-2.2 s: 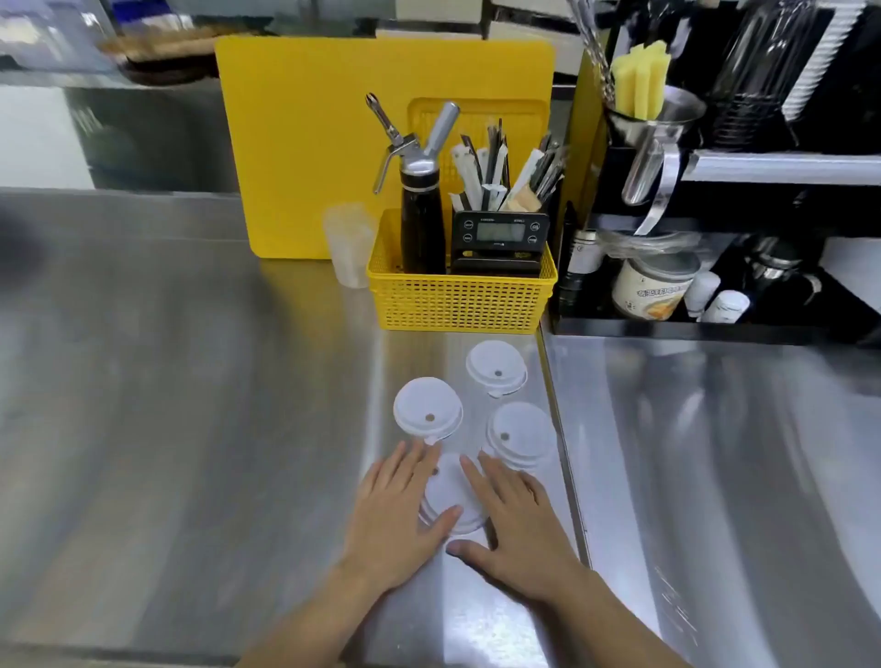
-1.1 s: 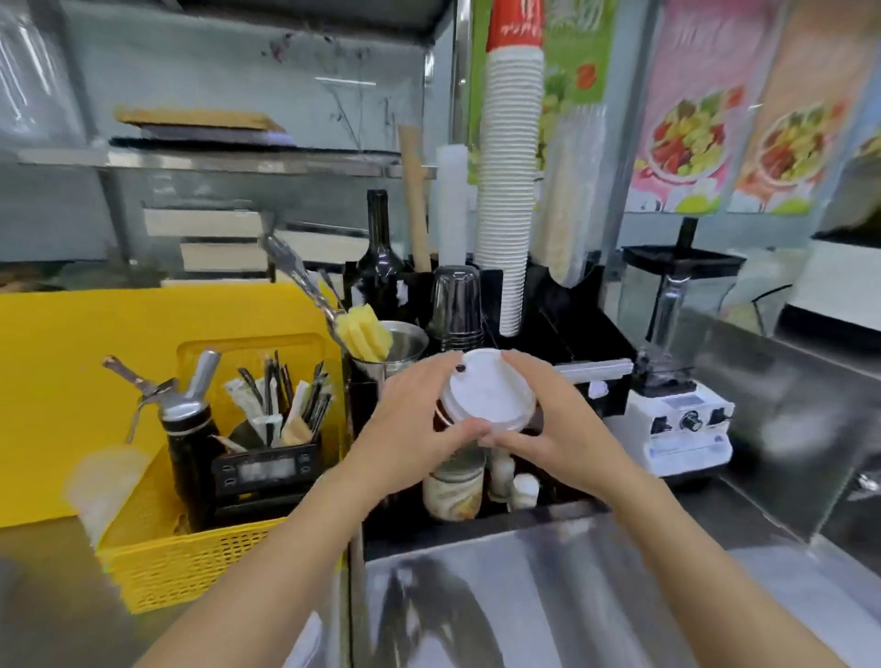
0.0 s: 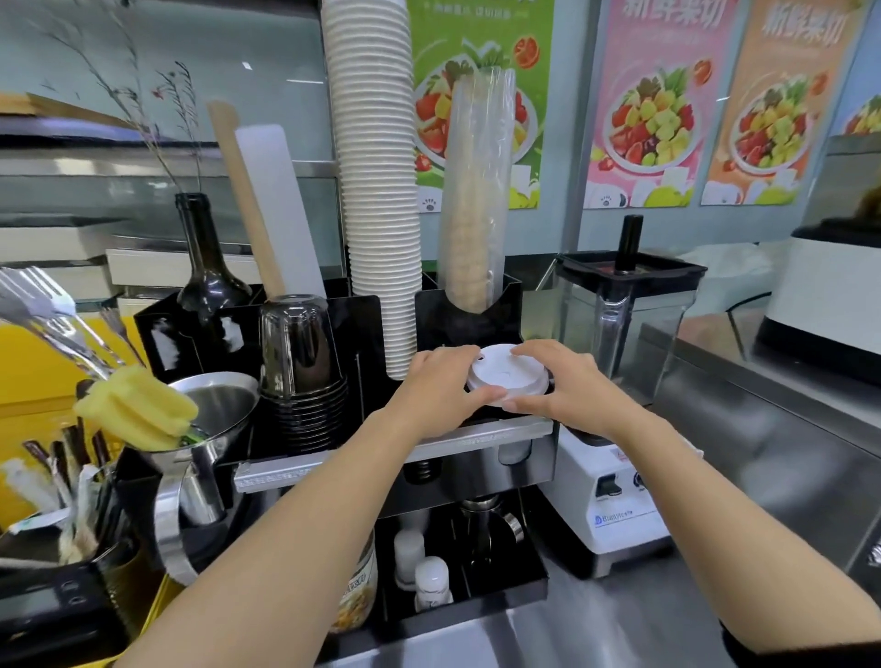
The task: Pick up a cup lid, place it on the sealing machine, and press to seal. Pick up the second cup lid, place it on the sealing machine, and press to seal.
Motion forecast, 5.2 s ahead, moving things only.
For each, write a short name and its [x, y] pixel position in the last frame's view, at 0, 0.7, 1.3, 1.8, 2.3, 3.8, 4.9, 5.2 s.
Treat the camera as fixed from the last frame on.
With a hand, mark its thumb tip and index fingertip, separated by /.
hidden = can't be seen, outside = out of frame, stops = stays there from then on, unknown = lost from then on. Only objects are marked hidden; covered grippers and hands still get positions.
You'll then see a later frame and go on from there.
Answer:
white plastic cup lid: outside outside outside outside outside [508, 373] [501, 387] [499, 388]
left hand: [506, 384]/[484, 354] [493, 390]/[472, 336] outside/[96, 563] outside outside [499, 387]/[483, 351] [511, 392]/[485, 355] [510, 394]/[485, 362]
right hand: [500, 398]/[508, 348] [498, 404]/[515, 330] outside/[165, 578] outside outside [504, 396]/[523, 361] [515, 383]/[522, 354] [502, 375]/[514, 360]

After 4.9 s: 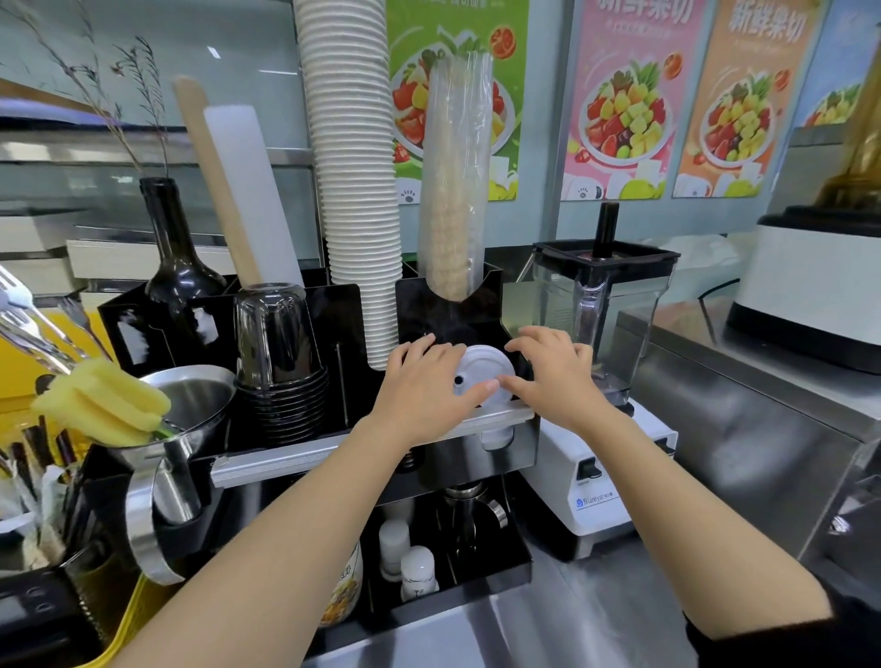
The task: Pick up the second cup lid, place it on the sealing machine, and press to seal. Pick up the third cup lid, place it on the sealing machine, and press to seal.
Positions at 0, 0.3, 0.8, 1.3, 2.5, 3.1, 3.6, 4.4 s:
white plastic cup lid: hidden hidden hidden hidden outside outside [260, 462] [485, 367]
left hand: [494, 378]/[467, 342] [493, 379]/[467, 349] [496, 394]/[467, 380] [463, 412]/[448, 345] outside outside [295, 485]/[272, 399] [479, 374]/[461, 342]
right hand: [497, 369]/[503, 341] [485, 363]/[496, 348] [490, 366]/[507, 372] [450, 410]/[468, 329] outside outside [299, 504]/[327, 390] [494, 370]/[494, 339]

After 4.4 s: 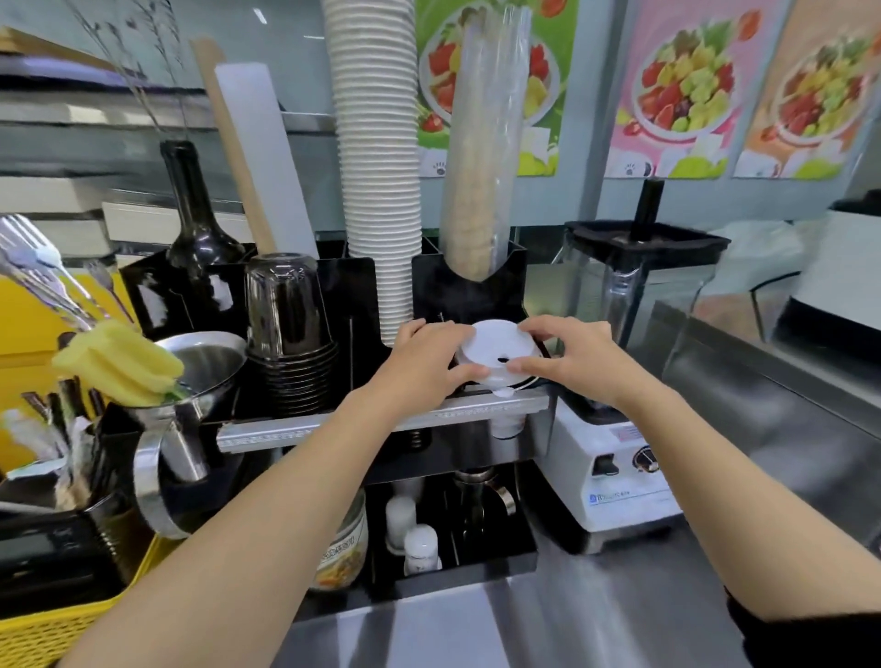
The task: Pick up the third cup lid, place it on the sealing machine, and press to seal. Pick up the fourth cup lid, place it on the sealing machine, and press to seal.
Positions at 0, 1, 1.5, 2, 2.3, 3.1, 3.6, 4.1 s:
white plastic cup lid: outside outside outside outside outside [284, 371] [493, 335] [494, 371]
left hand: [492, 360]/[477, 324] [481, 382]/[462, 320] [86, 582]/[97, 456] outside outside [233, 413]/[218, 339] [481, 350]/[454, 322] [486, 368]/[469, 352]
right hand: [508, 356]/[512, 324] [496, 373]/[506, 289] [88, 634]/[128, 445] outside/[13, 655] outside [211, 428]/[286, 322] [483, 356]/[500, 319] [503, 363]/[517, 333]

